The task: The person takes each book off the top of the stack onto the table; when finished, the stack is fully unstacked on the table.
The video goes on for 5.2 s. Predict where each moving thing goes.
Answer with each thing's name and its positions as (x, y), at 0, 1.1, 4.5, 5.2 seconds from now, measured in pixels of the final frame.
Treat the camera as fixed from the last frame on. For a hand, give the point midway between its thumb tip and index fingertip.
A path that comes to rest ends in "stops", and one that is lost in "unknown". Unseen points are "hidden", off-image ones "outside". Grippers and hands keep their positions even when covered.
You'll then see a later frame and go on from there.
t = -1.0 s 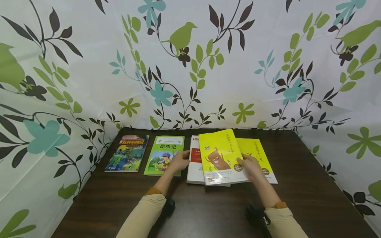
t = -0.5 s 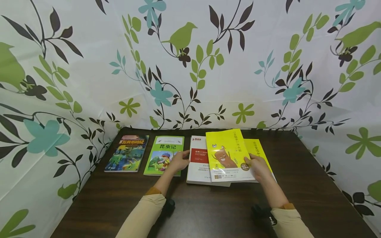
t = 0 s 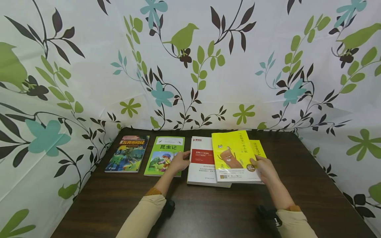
yellow book with brown cat illustration: (235, 155) (250, 157) hidden (288, 164)
right hand: (252, 158) (269, 161) unknown

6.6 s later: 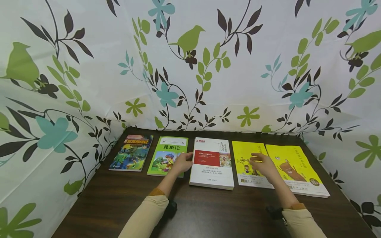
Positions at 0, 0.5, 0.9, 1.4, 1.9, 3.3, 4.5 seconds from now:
white and red book: (212, 162) (212, 162) (212, 162) (212, 162) (209, 162) (203, 161) (194, 162)
left hand: (192, 159) (192, 159) (195, 161) (198, 165) (192, 165) (185, 159) (174, 160)
right hand: (251, 160) (240, 161) (233, 163) (231, 163) (230, 164) stops

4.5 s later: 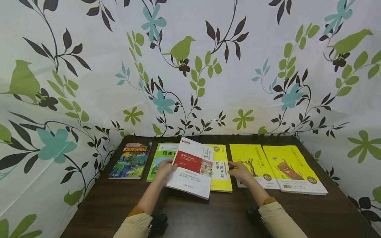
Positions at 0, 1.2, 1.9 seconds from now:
white and red book: (192, 166) (174, 168) (151, 171)
left hand: (173, 165) (153, 169) (126, 173)

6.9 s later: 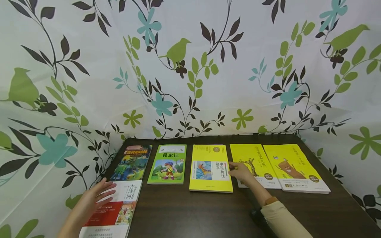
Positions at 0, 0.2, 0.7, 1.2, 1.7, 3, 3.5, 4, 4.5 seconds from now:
yellow book with white band and blue picture: (211, 167) (211, 167) (211, 167) (211, 167) (211, 167) (210, 169) (207, 167) (202, 166) (191, 166)
left hand: (105, 182) (111, 178) (127, 167) (147, 160) (174, 162) (191, 175) (187, 170) (182, 170) (170, 171)

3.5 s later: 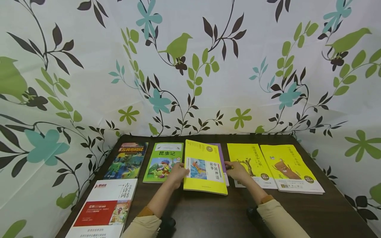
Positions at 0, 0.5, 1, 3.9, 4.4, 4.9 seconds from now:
yellow book with white band and blue picture: (204, 167) (200, 166) (189, 166) hidden hidden hidden
left hand: (185, 169) (179, 169) (168, 170) unknown

